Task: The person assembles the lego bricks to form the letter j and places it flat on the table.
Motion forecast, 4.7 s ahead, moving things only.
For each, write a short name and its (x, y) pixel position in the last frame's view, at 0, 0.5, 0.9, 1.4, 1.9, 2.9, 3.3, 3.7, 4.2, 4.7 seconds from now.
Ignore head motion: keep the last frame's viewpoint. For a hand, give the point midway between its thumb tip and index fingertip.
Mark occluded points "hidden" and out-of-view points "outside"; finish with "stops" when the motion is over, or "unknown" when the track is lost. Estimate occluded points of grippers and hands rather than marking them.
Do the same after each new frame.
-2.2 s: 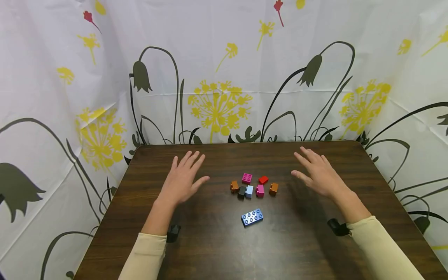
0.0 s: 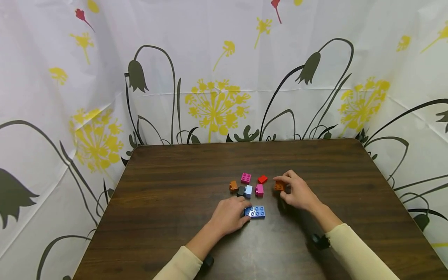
orange lego brick: (279, 187) (270, 201) (265, 208) stops
orange lego brick: (233, 187) (233, 187) (233, 187) (233, 187) (233, 187) (233, 187) (234, 186) (231, 185) (245, 204) (245, 206)
left hand: (242, 211) (243, 209) (243, 209) (243, 209) (243, 209) (224, 185) (226, 187) (224, 185) (237, 204) (239, 207)
right hand: (268, 185) (260, 201) (256, 209) stops

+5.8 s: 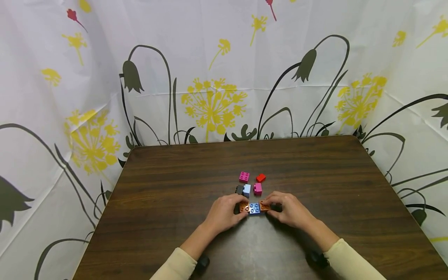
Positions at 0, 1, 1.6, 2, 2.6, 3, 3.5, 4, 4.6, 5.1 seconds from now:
pink lego brick: (258, 188) (257, 189) (259, 189) (265, 185) (267, 198) (265, 202) stops
right hand: (256, 208) (248, 187) (248, 189) (253, 185) (257, 201) (257, 205) stops

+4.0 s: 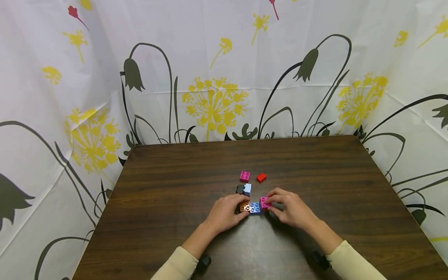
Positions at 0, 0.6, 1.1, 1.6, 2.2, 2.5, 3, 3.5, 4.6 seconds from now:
light blue lego brick: (247, 189) (247, 189) (247, 189) (247, 189) (247, 189) (249, 187) (259, 179) (266, 186) (267, 199)
right hand: (257, 207) (256, 207) (256, 205) (246, 189) (237, 188) (238, 187) (247, 178) (258, 188) (259, 202)

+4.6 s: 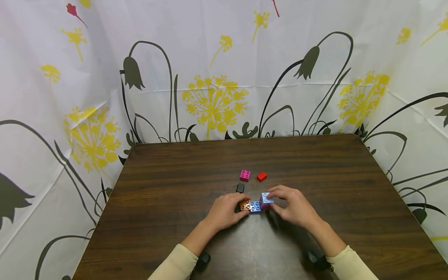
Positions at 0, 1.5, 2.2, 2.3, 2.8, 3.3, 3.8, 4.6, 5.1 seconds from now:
pink lego brick: (245, 175) (245, 175) (245, 175) (245, 175) (245, 175) (246, 177) (247, 177) (263, 183) (268, 195)
right hand: (259, 202) (258, 201) (248, 180) (246, 177) (237, 176) (238, 178) (239, 179) (254, 185) (260, 198)

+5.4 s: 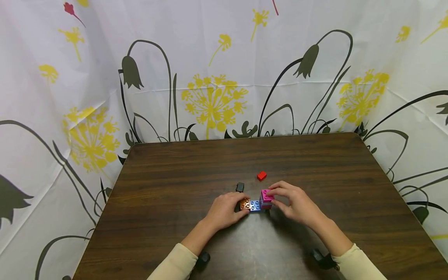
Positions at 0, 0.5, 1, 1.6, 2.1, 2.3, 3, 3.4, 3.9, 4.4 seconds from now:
black lego brick: (240, 187) (240, 187) (240, 187) (240, 187) (240, 187) (240, 187) (238, 187) (241, 187) (244, 182) (259, 178)
right hand: (259, 199) (258, 199) (258, 198) (256, 190) (238, 181) (231, 181) (228, 186) (230, 187) (235, 183) (249, 179)

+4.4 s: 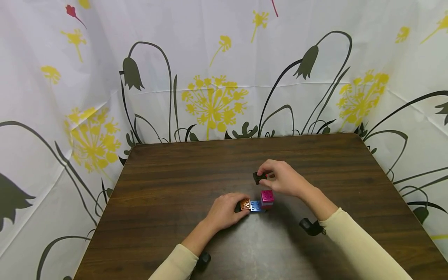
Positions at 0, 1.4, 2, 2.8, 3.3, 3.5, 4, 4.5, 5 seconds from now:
long blue lego brick: (255, 206) (255, 206) (255, 206) (255, 206) (255, 206) (256, 206) (258, 213) (260, 217) (260, 219)
black lego brick: (260, 178) (268, 193) (267, 192) (267, 193) (267, 193) (267, 193) (266, 185) stops
right hand: (250, 179) (259, 197) (259, 197) (259, 197) (259, 197) (260, 196) (259, 183) stops

